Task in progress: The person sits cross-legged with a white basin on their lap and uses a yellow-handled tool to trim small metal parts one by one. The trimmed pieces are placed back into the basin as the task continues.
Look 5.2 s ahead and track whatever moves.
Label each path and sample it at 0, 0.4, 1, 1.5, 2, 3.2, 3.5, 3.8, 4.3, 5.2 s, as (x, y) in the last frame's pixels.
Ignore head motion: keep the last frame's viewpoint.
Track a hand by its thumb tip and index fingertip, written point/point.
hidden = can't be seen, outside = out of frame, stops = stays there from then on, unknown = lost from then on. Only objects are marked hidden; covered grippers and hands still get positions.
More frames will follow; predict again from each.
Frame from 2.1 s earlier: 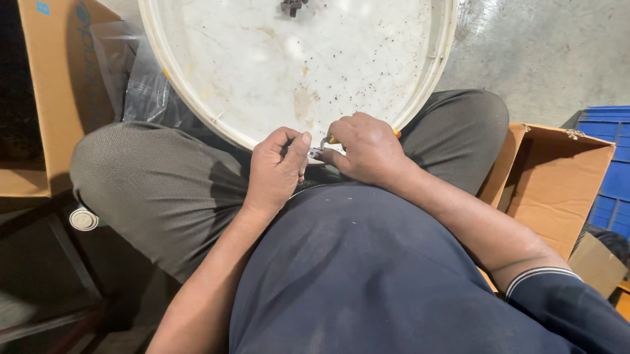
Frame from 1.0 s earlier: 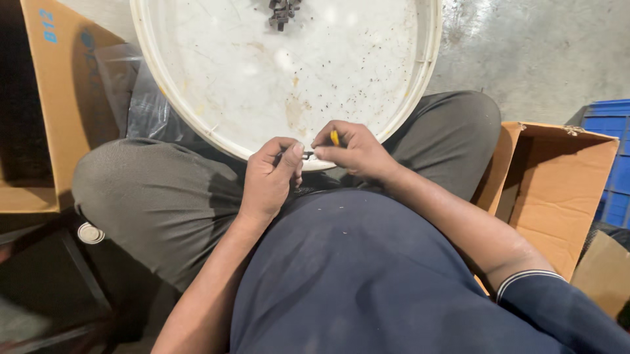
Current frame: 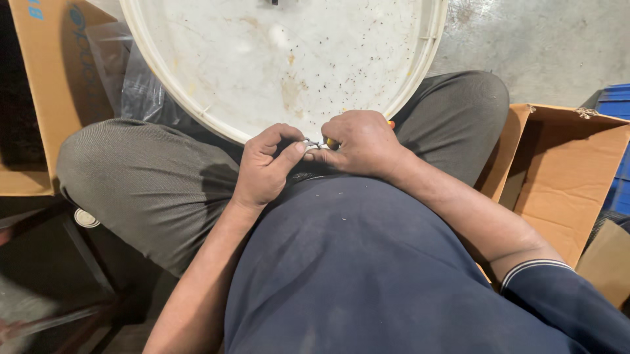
yellow-handled trimming tool: (332, 142) (331, 144) (332, 124) (330, 125) (331, 134) (333, 122) (333, 117) (335, 122) stops
small dark metal part: (310, 144) (311, 143) (307, 137) (305, 138) (305, 137) (304, 136) (306, 135) (307, 134) (310, 139) (310, 129)
left hand: (302, 146)/(304, 142) (302, 144)/(305, 142) (299, 136)/(305, 139) (299, 134)/(304, 140) (298, 133)/(303, 140) (289, 127)/(298, 137) (296, 132)/(309, 140) (300, 133)/(309, 139) (301, 133)/(308, 138) (309, 136)/(307, 122)
right hand: (309, 158)/(339, 146) (310, 156)/(338, 146) (313, 139)/(336, 128) (313, 141)/(336, 129) (313, 141)/(339, 135) (311, 140)/(322, 127) (313, 130)/(312, 126) (313, 136)/(313, 129) (315, 148)/(314, 136) (314, 150)/(337, 132)

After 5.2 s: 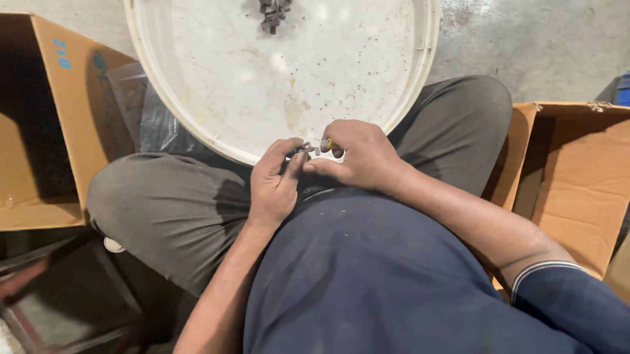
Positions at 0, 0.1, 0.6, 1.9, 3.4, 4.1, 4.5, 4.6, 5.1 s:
yellow-handled trimming tool: (329, 144) (329, 144) (331, 147) hidden hidden (317, 89) (317, 90) (318, 89) hidden
small dark metal part: (305, 149) (306, 149) (309, 149) (365, 144) (300, 90) (297, 96) (296, 98) (297, 96) (292, 109)
left hand: (305, 155)/(303, 143) (306, 155)/(304, 143) (308, 157)/(308, 145) (363, 153)/(367, 147) (297, 78)/(304, 87) (290, 62)/(296, 82) (292, 66)/(297, 82) (292, 63)/(296, 80) (288, 80)/(290, 97)
right hand: (311, 169)/(332, 149) (310, 168)/(334, 150) (310, 166)/(337, 152) (367, 146)/(373, 137) (341, 92)/(334, 85) (293, 132)/(327, 98) (290, 132)/(330, 101) (290, 131)/(330, 101) (295, 139)/(319, 112)

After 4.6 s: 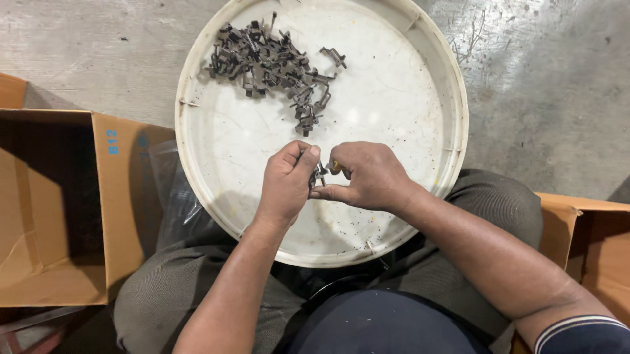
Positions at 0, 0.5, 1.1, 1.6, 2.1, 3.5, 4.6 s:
yellow-handled trimming tool: (335, 166) hidden hidden (345, 181) (344, 159) (334, 179) (330, 176)
small dark metal part: (319, 172) (317, 183) (306, 186) (317, 189) (317, 177) stops
left hand: (315, 149)/(319, 161) (314, 162)/(315, 174) (305, 165)/(307, 175) (316, 164)/(317, 176) (317, 156)/(318, 170) (312, 150)/(313, 167) (317, 155)/(322, 168)
right hand: (313, 198)/(345, 175) (317, 206)/(337, 185) (319, 214)/(339, 197) (329, 193)/(335, 188) (329, 188)/(335, 172) (331, 185)/(324, 172) (330, 180)/(327, 174)

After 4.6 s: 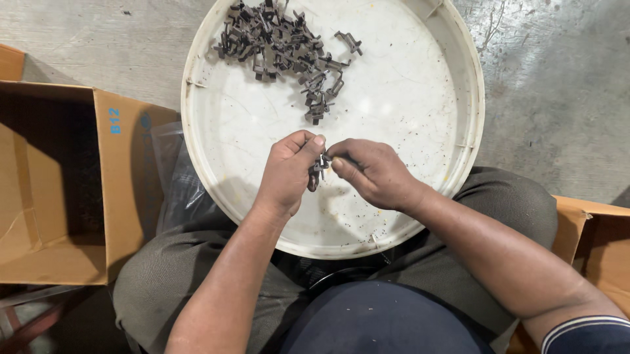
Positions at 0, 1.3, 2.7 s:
yellow-handled trimming tool: (334, 160) (351, 153) (351, 147)
small dark metal part: (319, 165) (331, 164) (334, 151)
right hand: (333, 165)/(330, 158) (336, 196)/(342, 154) (327, 167)/(365, 156)

